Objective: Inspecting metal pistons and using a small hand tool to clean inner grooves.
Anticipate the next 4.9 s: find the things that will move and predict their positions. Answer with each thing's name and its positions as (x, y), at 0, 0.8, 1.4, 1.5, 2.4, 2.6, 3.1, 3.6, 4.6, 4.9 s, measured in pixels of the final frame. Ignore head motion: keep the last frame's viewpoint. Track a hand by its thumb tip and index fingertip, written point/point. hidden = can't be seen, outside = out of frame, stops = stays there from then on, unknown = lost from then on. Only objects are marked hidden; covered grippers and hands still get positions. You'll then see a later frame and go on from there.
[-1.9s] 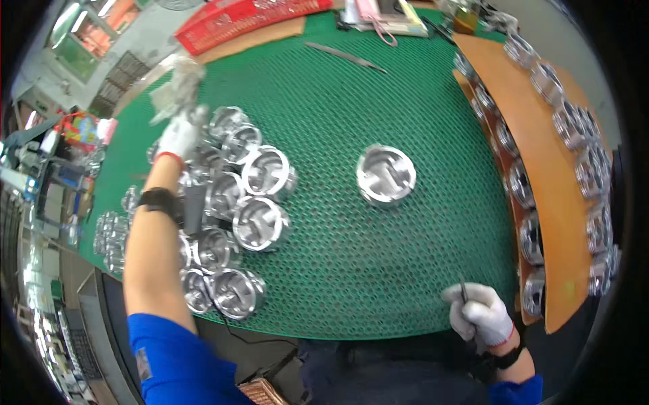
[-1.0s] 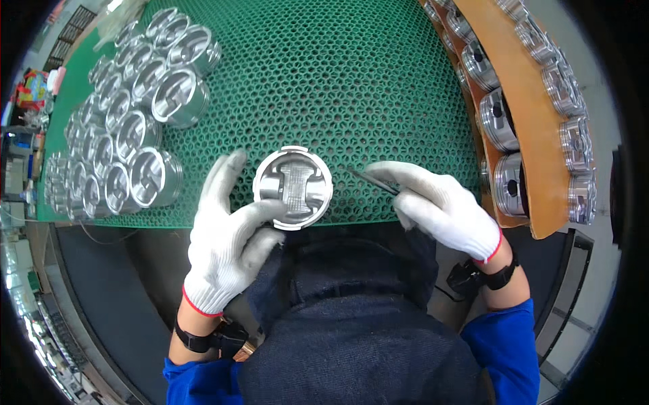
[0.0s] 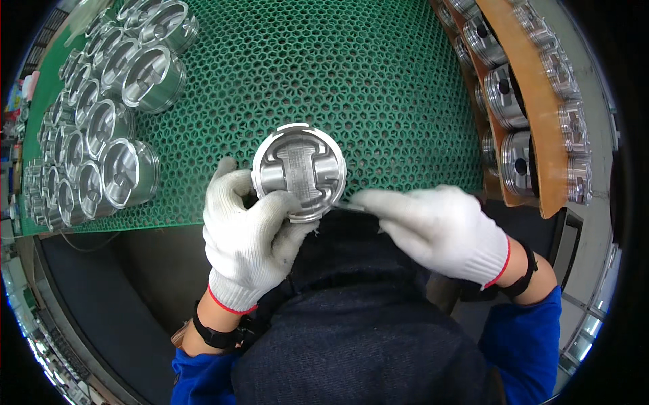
thin metal scraper tool: (353, 208) (459, 147) (379, 144) (374, 179) (430, 100) (424, 121) (424, 122) (401, 175) (568, 124) (587, 142)
shiny metal piston: (299, 172) (302, 149) (310, 153) (311, 157) (310, 149) (308, 157) outside outside stops
shiny metal piston: hidden hidden hidden hidden hidden hidden hidden (587, 186) (557, 172) (570, 205)
shiny metal piston: hidden hidden hidden hidden hidden hidden hidden (583, 132) (554, 121) (562, 133)
shiny metal piston: hidden hidden hidden hidden hidden hidden hidden (598, 134) (578, 119) (592, 102)
left hand: (303, 221)/(289, 203) (301, 208)/(288, 160) (309, 204)/(295, 177) (311, 204)/(297, 179) (296, 258)/(282, 168) (311, 247)/(323, 191) outside (304, 101)/(350, 27) (255, 168)/(257, 136) (272, 167)/(275, 144)
right hand: (387, 219)/(364, 195) (469, 180)/(426, 156) (416, 172)/(396, 151) (415, 189)/(395, 168) (438, 127)/(400, 111) (437, 145)/(400, 125) (436, 148)/(398, 133) (408, 205)/(388, 150) (571, 154)/(568, 122) (591, 169)/(586, 135)

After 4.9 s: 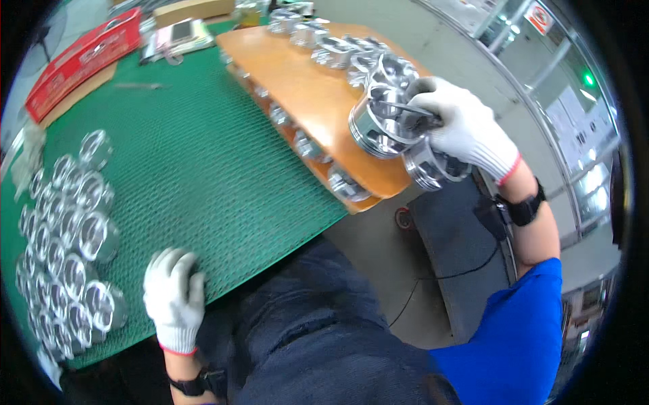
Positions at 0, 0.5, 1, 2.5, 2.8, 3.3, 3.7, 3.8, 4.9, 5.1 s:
thin metal scraper tool: (411, 108) (187, 201) (286, 216) (234, 252) (234, 264) (241, 253) (247, 245) (223, 240) (267, 204) (271, 202)
shiny metal piston: (436, 162) (235, 214) (228, 205) (207, 280) (206, 283) (202, 282) (201, 274) (203, 275) (202, 262) (142, 259)
shiny metal piston: (381, 126) (178, 211) (170, 206) stops
shiny metal piston: (393, 76) (172, 159) (177, 165) stops
left hand: (196, 274)/(190, 258) (181, 285)/(179, 278) (197, 288)/(191, 272) (216, 316)/(202, 304) (218, 316)/(205, 305) (208, 313)/(176, 286) (214, 307)/(197, 288) (218, 306)/(201, 292) (211, 305)/(203, 283) (155, 288)/(143, 274)
right hand: (429, 123)/(406, 105) (206, 191)/(190, 190) (286, 219)/(272, 201) (257, 249)/(236, 246) (258, 260)/(233, 256) (259, 259)/(242, 254) (272, 239)/(248, 235) (255, 233)/(231, 230) (276, 214)/(256, 213) (280, 214)/(260, 214)

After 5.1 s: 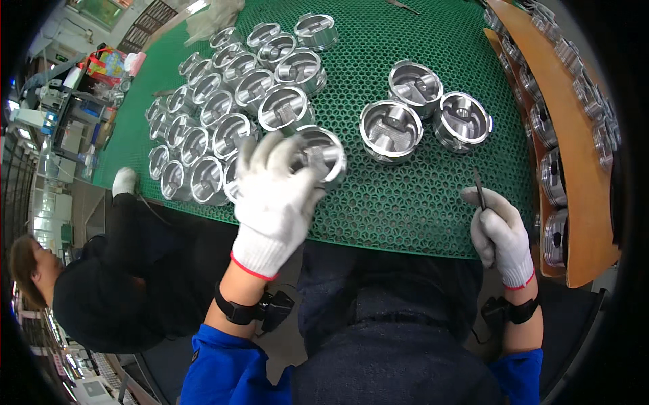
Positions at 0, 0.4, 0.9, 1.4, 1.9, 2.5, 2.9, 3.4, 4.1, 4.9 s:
thin metal scraper tool: (481, 194) (476, 188) (437, 214) (419, 246) (504, 203) (434, 232) (439, 225) (406, 266) (486, 194) (501, 195)
shiny metal piston: (315, 158) (300, 152) stops
shiny metal piston: (390, 130) (390, 130) (386, 211) (387, 211) (390, 199) (392, 209) (391, 209) (390, 207) (390, 205) (161, 168)
left hand: (315, 194)/(314, 176) (359, 135)/(361, 124) (373, 252)/(374, 226) (371, 246)/(372, 233) (375, 236)/(372, 195) (383, 246)/(380, 220) (387, 249)/(382, 230) (385, 247)/(383, 226) (386, 287)/(399, 237) (170, 177)/(154, 164)
right hand: (484, 213)/(462, 196) (479, 207)/(456, 191) (459, 230)/(440, 206) (447, 266)/(434, 246) (507, 215)/(476, 207) (467, 253)/(450, 229) (471, 245)/(453, 218) (425, 286)/(397, 266) (487, 214)/(462, 194) (498, 213)/(479, 195)

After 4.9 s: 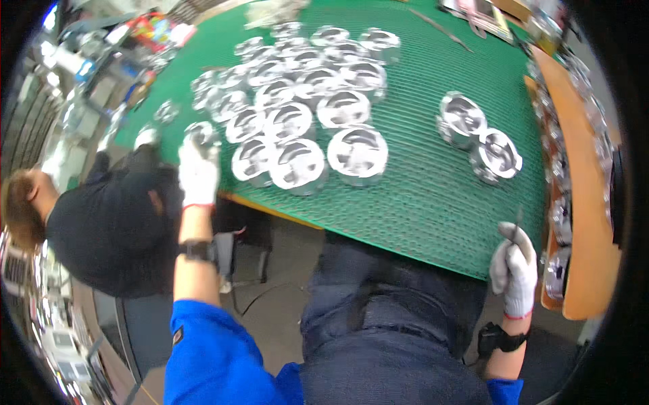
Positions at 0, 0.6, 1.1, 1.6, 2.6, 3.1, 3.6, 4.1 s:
thin metal scraper tool: (516, 228) (508, 224) (461, 232) (447, 264) (484, 249) (472, 246) (426, 293) (504, 215)
shiny metal piston: (496, 155) (491, 163) (416, 223) (421, 220) (432, 229) (426, 235) (430, 232) (422, 232)
left hand: (209, 150)/(196, 133) (465, 164)/(480, 159) (399, 255)/(408, 235) (406, 252)/(409, 234) (414, 272)/(426, 232) (409, 270)/(411, 245) (411, 267)/(414, 248) (396, 272)/(394, 231)
right hand: (512, 242)/(497, 226) (505, 245)/(486, 224) (477, 248)/(465, 228) (470, 279)/(460, 261) (501, 265)/(492, 243) (495, 269)/(486, 243) (447, 306)/(425, 290) (506, 233)/(486, 220)

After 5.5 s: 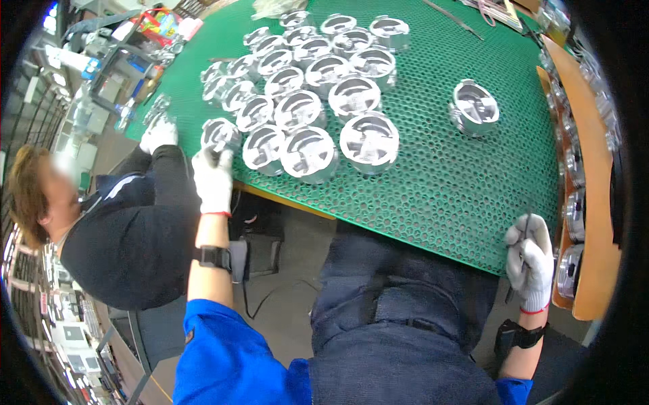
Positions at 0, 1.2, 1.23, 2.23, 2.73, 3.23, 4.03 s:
thin metal scraper tool: (525, 233) (479, 239) (475, 238) (545, 210) (490, 237) (481, 244) (522, 211)
shiny metal piston: (474, 107) (430, 230) (429, 230) (439, 219) (449, 221) stops
left hand: (228, 153)/(213, 146) (405, 260)/(413, 241) (406, 260)/(413, 241) (416, 250)/(422, 216) (418, 255)/(435, 233) (425, 253)/(430, 236) (410, 298)/(430, 227)
right hand: (526, 238)/(520, 216) (493, 257)/(483, 230) (492, 256)/(482, 230) (545, 237)/(513, 217) (503, 250)/(497, 232) (495, 271)/(489, 250) (523, 226)/(506, 212)

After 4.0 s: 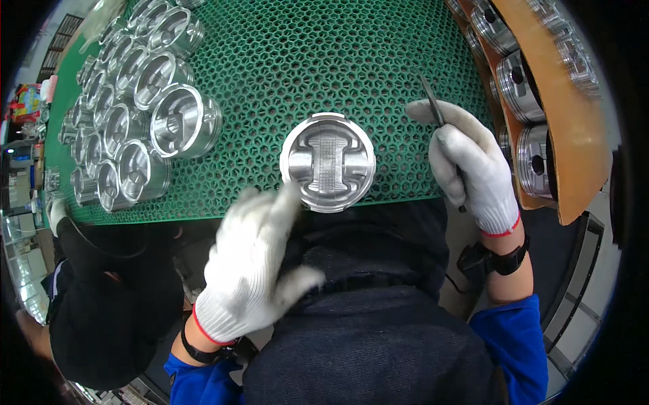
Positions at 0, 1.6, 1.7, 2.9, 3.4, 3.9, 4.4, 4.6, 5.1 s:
thin metal scraper tool: (434, 106) (437, 94) (437, 94) (437, 94) (437, 94) (437, 94) (437, 94) (437, 94) hidden
shiny metal piston: (328, 162) (263, 239) (268, 238) hidden (92, 205) stops
bunch of four shiny metal pistons: hidden hidden hidden (560, 35) (560, 35) (555, 39) (544, 22) outside (341, 45)
left hand: (320, 275)/(293, 185) (192, 284)/(244, 185) (200, 282)/(256, 183) (108, 215)/(98, 211) (348, 394)/(393, 372) outside (280, 204)/(293, 183) (253, 176)/(269, 163) (253, 170)/(277, 157)
right hand: (443, 127)/(411, 114) (319, 289)/(275, 215) (307, 313)/(259, 236) (404, 305)/(382, 265) unknown

